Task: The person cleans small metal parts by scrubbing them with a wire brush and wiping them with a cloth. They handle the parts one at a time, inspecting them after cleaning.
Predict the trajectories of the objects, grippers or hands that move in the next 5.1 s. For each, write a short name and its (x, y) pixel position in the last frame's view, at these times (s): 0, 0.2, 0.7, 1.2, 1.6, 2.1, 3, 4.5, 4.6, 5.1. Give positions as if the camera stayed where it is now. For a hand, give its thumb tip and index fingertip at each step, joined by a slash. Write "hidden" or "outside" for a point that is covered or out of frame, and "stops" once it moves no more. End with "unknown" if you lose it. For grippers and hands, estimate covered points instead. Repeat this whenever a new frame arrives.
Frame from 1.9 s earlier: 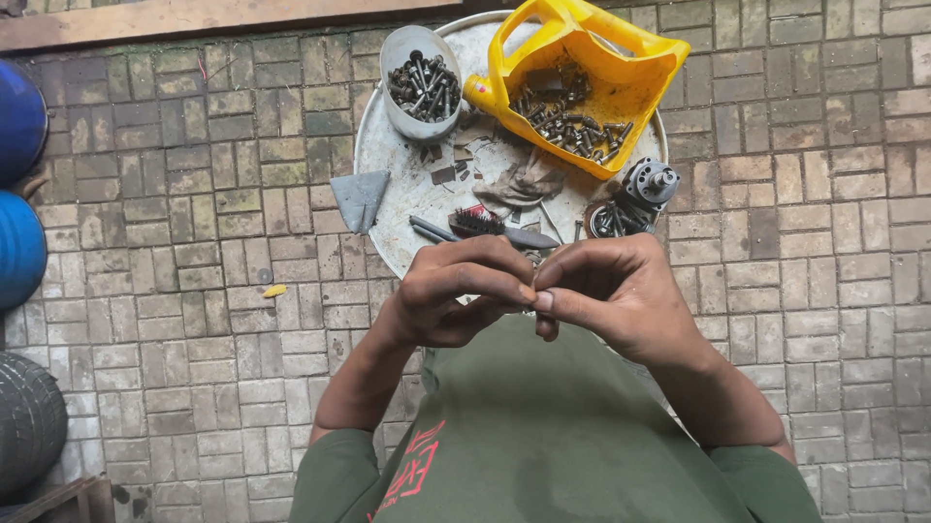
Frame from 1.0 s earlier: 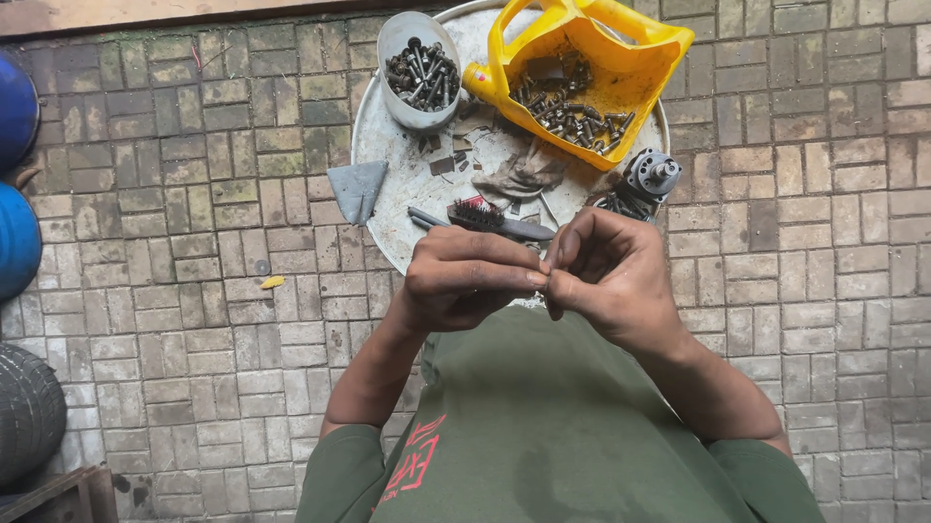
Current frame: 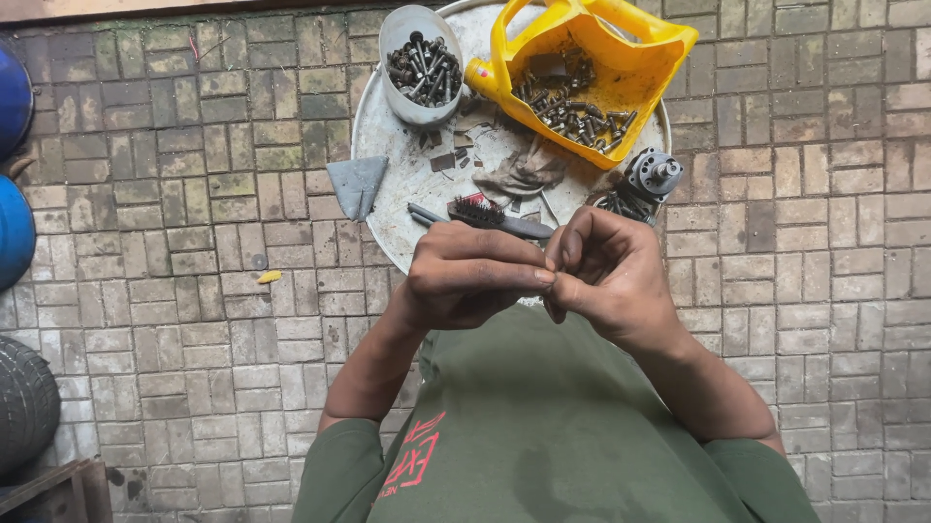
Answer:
left hand: (536, 281)/(549, 286) (536, 277)/(549, 282) (546, 274)/(559, 279) (539, 269)/(555, 274) (541, 270)/(558, 275) (541, 266)/(557, 271) (553, 266)/(570, 265) (549, 267)/(561, 269) stops
right hand: (536, 282)/(571, 271) (538, 279)/(576, 269) (543, 269)/(600, 248) (544, 261)/(604, 246) (545, 270)/(599, 249) (545, 265)/(600, 252) (556, 251)/(605, 244) (544, 273)/(604, 261) (550, 260)/(611, 250) (552, 257)/(610, 250)

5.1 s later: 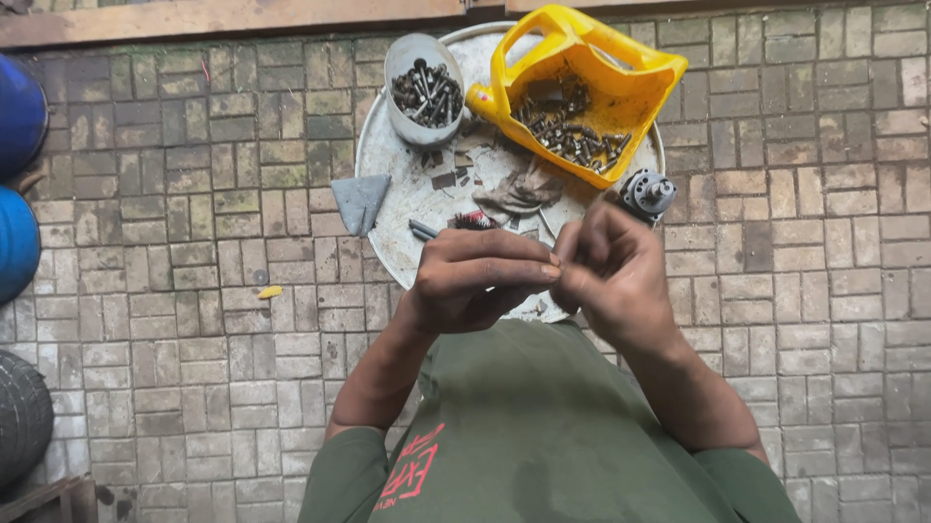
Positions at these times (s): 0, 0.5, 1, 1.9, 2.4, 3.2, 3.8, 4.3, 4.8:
small metal bolt: hidden hidden hidden hidden (550, 283) (548, 308) stops
right hand: (547, 270)/(603, 263) (548, 270)/(603, 260) (548, 268)/(603, 255) (549, 275)/(602, 260) (543, 286)/(601, 271) (544, 311)/(562, 295) (540, 305)/(544, 299) (547, 309)/(550, 302) (552, 311)/(555, 302)

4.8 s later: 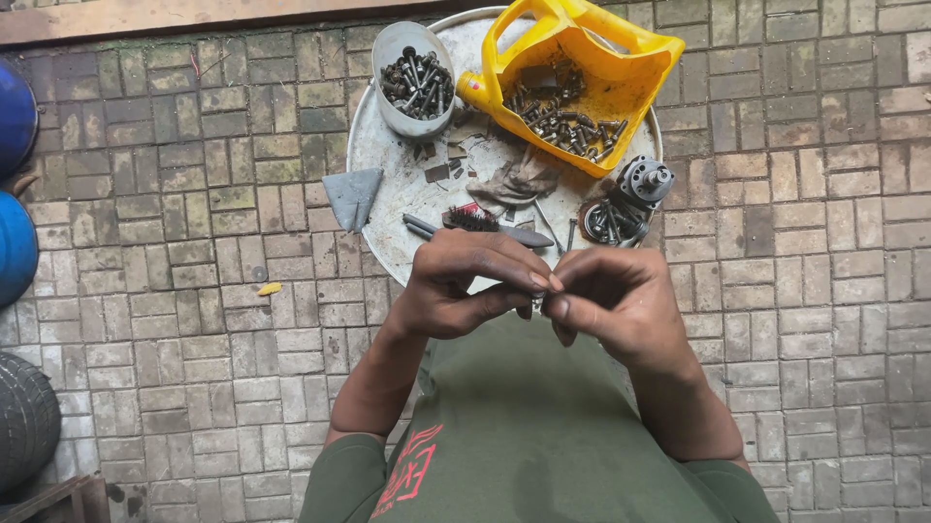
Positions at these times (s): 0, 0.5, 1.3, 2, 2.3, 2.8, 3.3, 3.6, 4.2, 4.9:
small metal bolt: (538, 302) (546, 302) (527, 215) (497, 263) (491, 272) (493, 270) (509, 297) (507, 321) (439, 306) (396, 261)
left hand: (536, 298)/(545, 288) (546, 296)/(553, 294) (514, 218)/(526, 210) (493, 262)/(495, 261) (490, 280)/(485, 275) (485, 276)/(485, 275) (499, 297)/(505, 291) (490, 313)/(501, 309) (433, 296)/(443, 294) (381, 253)/(387, 240)
right hand: (545, 307)/(548, 297) (536, 298)/(547, 279) (537, 222)/(534, 215) (511, 260)/(509, 256) (509, 272)/(505, 268) (504, 278)/(502, 273) (520, 296)/(518, 292) (521, 312)/(524, 307) (453, 313)/(454, 313) (421, 268)/(430, 271)

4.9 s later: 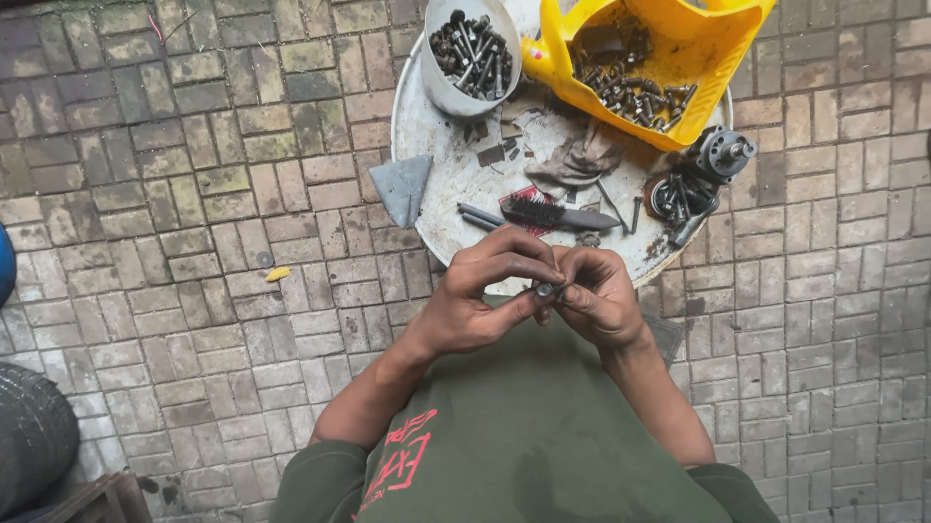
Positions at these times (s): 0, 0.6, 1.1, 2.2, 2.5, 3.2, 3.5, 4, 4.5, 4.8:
small metal bolt: (545, 292) (520, 287) (536, 288) (559, 298) (561, 299) (565, 298) (561, 294) (568, 292) (574, 299) (574, 303)
small scrap of sandpaper: hidden (540, 280) (544, 288) hidden hidden hidden (585, 289) (575, 290) (581, 298) hidden
left hand: (549, 292)/(561, 280) (524, 289)/(532, 276) (532, 292)/(545, 279) (555, 302)/(572, 288) (558, 303)/(572, 291) (564, 305)/(577, 291) (562, 299)/(572, 284) (568, 295)/(575, 280) (574, 303)/(588, 289) (571, 308)/(587, 295)
right hand: (561, 293)/(563, 291) (549, 291)/(548, 282) (541, 297)/(546, 286) (557, 299)/(577, 278) (558, 305)/(585, 284) (566, 301)/(602, 278) (586, 287)/(622, 275) (577, 299)/(583, 291) (571, 296)/(578, 293) (574, 307)/(580, 300)

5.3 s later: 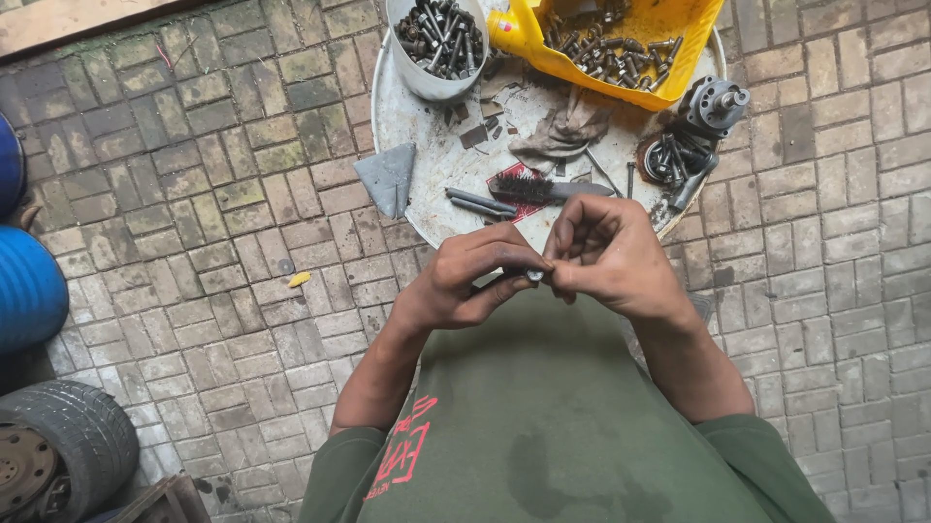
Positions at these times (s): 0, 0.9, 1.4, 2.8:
right hand: (539, 274)/(562, 254) (543, 271)/(572, 259) (543, 265)/(577, 252) (539, 280)/(581, 262)

